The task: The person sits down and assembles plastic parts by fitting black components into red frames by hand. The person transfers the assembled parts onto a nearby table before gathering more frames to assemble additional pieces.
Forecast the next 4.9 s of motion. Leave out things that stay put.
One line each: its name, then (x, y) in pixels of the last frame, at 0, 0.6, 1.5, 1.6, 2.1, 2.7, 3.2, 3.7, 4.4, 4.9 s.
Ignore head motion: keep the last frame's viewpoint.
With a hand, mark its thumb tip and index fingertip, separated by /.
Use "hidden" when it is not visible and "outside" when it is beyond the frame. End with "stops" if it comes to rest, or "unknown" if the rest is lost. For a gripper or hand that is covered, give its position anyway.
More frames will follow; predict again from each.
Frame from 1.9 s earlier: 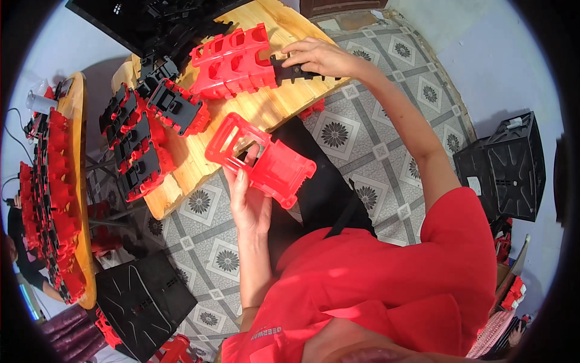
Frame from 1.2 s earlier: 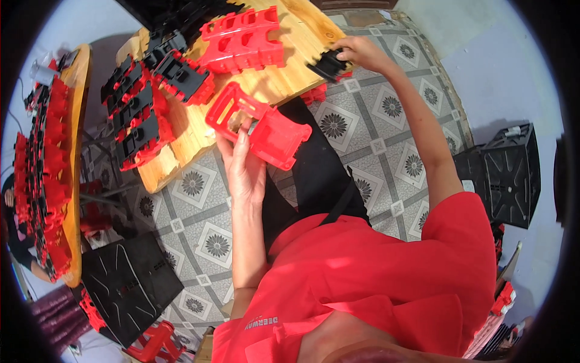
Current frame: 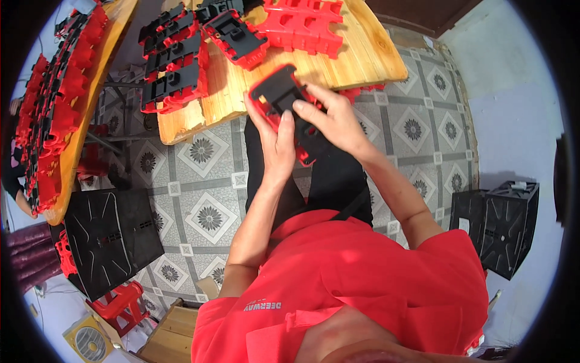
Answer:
red plastic frame: (283, 118) (235, 142) (251, 44) (262, 37) (250, 36) stops
black plastic base plate: (290, 111) (235, 138) (251, 36) (263, 30) (250, 29) stops
red plastic frame: (302, 36) (302, 36) (302, 36) (326, 12) (401, 40) (326, 91) (326, 91) (313, 86) (308, 104) (292, 107)
black plastic base plate: hidden hidden hidden hidden hidden hidden outside (343, 67) (319, 92) (293, 102)
assembled red and black part: (236, 38) (241, 33) (255, 8) stops
left hand: (285, 112)/(247, 93) (219, 141)/(215, 130) (241, 34)/(217, 63) (262, 37)/(224, 63) (350, 39)/(345, 14) (336, 112)/(299, 79) (315, 104)/(298, 80) (304, 94)/(293, 76) (313, 107)/(285, 78) (269, 101)/(244, 83)
right hand: (296, 106)/(299, 84) (258, 54)/(248, 25) (343, 16)/(357, 12) (337, 23)/(346, 22) (399, 71)/(401, 67) outside outside (368, 92)/(365, 76) (339, 127)/(338, 111) (327, 118)/(321, 89)

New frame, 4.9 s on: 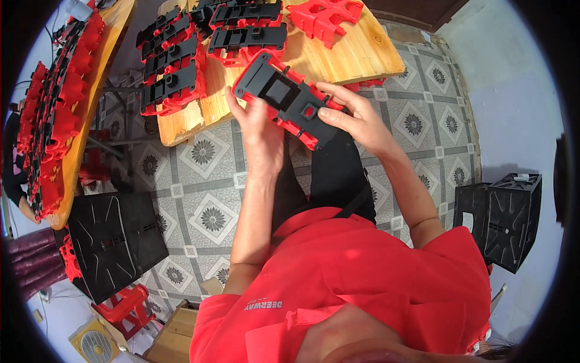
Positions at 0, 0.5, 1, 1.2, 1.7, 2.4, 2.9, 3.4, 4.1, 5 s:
red plastic frame: (285, 103) (273, 98) (251, 63) (247, 60) stops
black plastic base plate: (286, 98) (272, 93) (248, 56) stops
red plastic frame: (317, 24) (317, 24) (317, 24) (315, 17) (342, 46) (408, 50) (291, 116) (275, 107) (276, 115) (282, 107)
red plastic frame: (337, 9) (337, 9) (337, 9) (337, 9) (355, 16) (339, 15) (347, 33) stops
left hand: (263, 99)/(238, 83) (234, 90)/(236, 83) (241, 76)/(220, 76) (260, 88)/(223, 93) (369, 34)/(347, 19) (360, 31)/(344, 8) (311, 130)/(250, 96) (282, 121)/(236, 92) (286, 124)/(244, 102) (284, 123)/(244, 93)
right hand: (321, 113)/(315, 85) (302, 96)/(304, 69) (267, 44)/(275, 25) (311, 21)/(335, 8) (361, 52)/(361, 47) (421, 84)/(422, 74) outside (259, 2)/outside (201, 15)/(198, 5) outside

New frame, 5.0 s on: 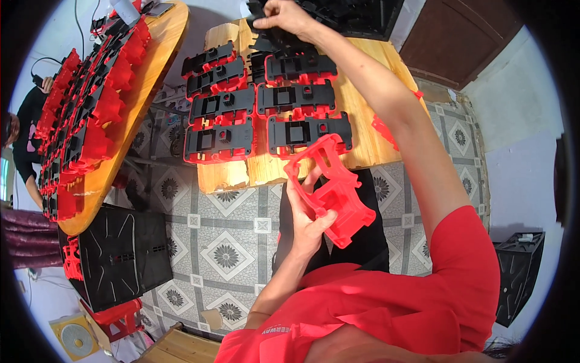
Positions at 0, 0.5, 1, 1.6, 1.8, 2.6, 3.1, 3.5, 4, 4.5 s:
red plastic frame: (330, 191) (352, 214) (357, 199) (349, 171) (344, 180) (331, 192) (337, 167) (391, 69) (357, 63) (357, 64)
black plastic base plate: (263, 18) (352, 72) (362, 66) (385, 176) (369, 185) (333, 190) (340, 163) (393, 59) (359, 53) (360, 53)
red plastic frame: (391, 125) (391, 125) (391, 125) (391, 125) (391, 125) (391, 125) (391, 125) (391, 125) (391, 125) (407, 138)
left hand: (334, 211)/(292, 167) (330, 229)/(330, 178) (334, 214)/(333, 173) (343, 183)/(315, 146) (343, 191)/(308, 151) (331, 195)/(280, 164) (334, 162)/(303, 139) (323, 166)/(299, 125) (336, 232)/(330, 195) (408, 165)/(380, 114)
right hand: (250, 30)/(261, 21) (364, 71)/(361, 65) (369, 62)/(361, 54) (391, 189)/(403, 178) (380, 203)/(394, 192) (364, 209)/(358, 169) (368, 185)/(363, 146) (411, 77)/(404, 63) (381, 48)/(378, 48) (420, 119)/(416, 109)

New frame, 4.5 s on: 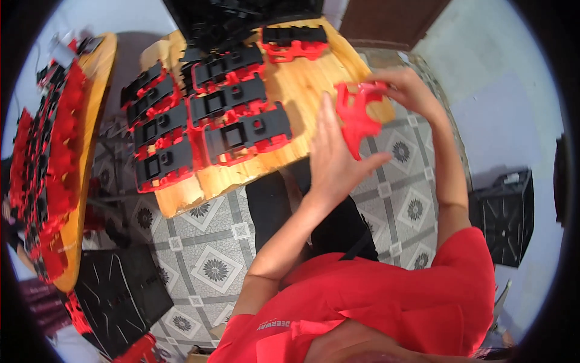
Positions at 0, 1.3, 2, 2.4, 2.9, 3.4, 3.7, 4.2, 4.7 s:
red plastic frame: (359, 113) (326, 203) (324, 181) (323, 177) (325, 178) (334, 170) (330, 177) (295, 205) (273, 196)
black plastic base plate: hidden (336, 103) (354, 116) (343, 171) (342, 171) (340, 168) (332, 175) (295, 211) (273, 199)
left hand: (365, 141)/(321, 95) (314, 201)/(309, 179) (317, 191)/(298, 168) (328, 189)/(303, 163) (325, 184)/(319, 161) (331, 175)/(310, 148) (332, 179)/(314, 153) (292, 218)/(283, 199) (276, 207)/(264, 192)
right hand: (370, 90)/(365, 81) (347, 128)/(346, 115) (367, 124)/(367, 115) (353, 191)/(365, 187) (344, 192)/(358, 186) (362, 186)/(357, 155) (355, 202)/(354, 162) (305, 47)/(308, 12) (313, 44)/(309, 21)

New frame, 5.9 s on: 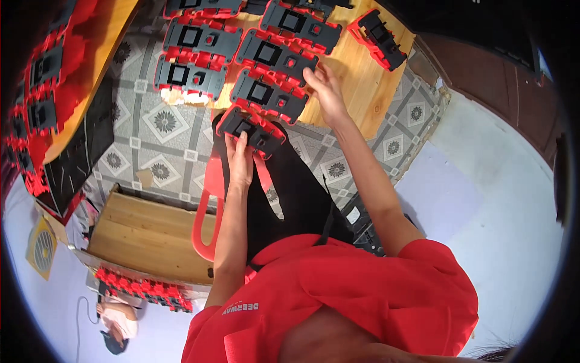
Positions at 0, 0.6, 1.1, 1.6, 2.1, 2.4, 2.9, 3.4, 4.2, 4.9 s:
red plastic frame: (276, 60) (288, 66) (200, 112) (71, 253) (101, 306) (122, 321) (135, 304) (139, 294) (144, 301) (140, 311)
black plastic base plate: (276, 57) (287, 64) (199, 111) (71, 253) (101, 306) (122, 320) (134, 303) (139, 293) (144, 300) (141, 309)
red plastic frame: (269, 97) (270, 102) (186, 179) (93, 284) (115, 319) (134, 328) (144, 310) (148, 301) (153, 308) (148, 317)
black plastic base plate: (269, 95) (269, 100) (183, 181) (92, 285) (115, 319) (134, 328) (144, 310) (148, 300) (153, 307) (148, 316)
red plastic frame: (251, 132) (249, 128) (183, 195) (113, 293) (132, 322) (147, 329) (155, 311) (159, 301) (164, 308) (162, 312)
black plastic base plate: (251, 132) (249, 126) (183, 192) (114, 291) (132, 320) (147, 328) (156, 309) (160, 300) (164, 306) (162, 311)
left hand: (243, 133)/(235, 123) (259, 123)/(230, 119) (193, 195)/(172, 176) (110, 280)/(115, 272) (128, 316)/(138, 309) (143, 326)/(150, 320) (152, 307)/(159, 302) (153, 298)/(166, 295) (154, 297)/(165, 302) (129, 280)/(124, 289)
right hand: (305, 71)/(317, 62) (308, 71)/(306, 63) (240, 113)/(239, 90) (68, 248)/(66, 234) (95, 307)/(94, 299) (117, 322)/(116, 316) (131, 303)/(130, 298) (135, 294)/(130, 280) (143, 297)/(138, 287) (113, 275)/(99, 276)

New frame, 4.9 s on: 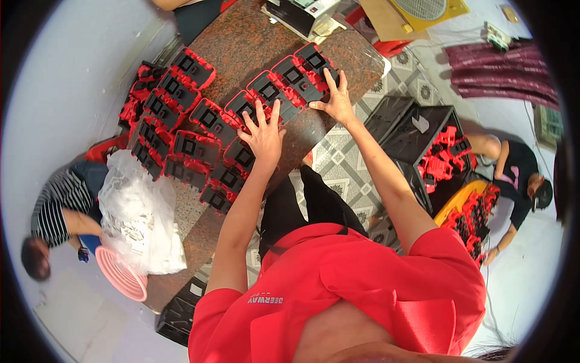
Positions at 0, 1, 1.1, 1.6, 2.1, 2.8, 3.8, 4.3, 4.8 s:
row of three red and black assemblies: (378, 292) (378, 292) (378, 292) (378, 292) (378, 292) (373, 289) (369, 283) (361, 269) (326, 146)
row of four red and black assemblies: (281, 88) (258, 69) (258, 67) (263, 70) stops
left hand: (282, 131)/(276, 102) (239, 128)/(211, 119) (240, 132)/(212, 122) (288, 157)/(274, 135) (331, 209)/(343, 192) (360, 293)/(356, 278) (368, 283)/(372, 264) (358, 268)/(357, 242) (316, 168)/(285, 150)
right hand: (309, 104)/(326, 68) (247, 129)/(228, 112) (242, 125)/(224, 110) (303, 136)/(308, 119) (351, 228)/(355, 225) (375, 299)/(381, 302) (370, 290)/(373, 291) (363, 277)/(371, 273) (342, 148)/(351, 118)

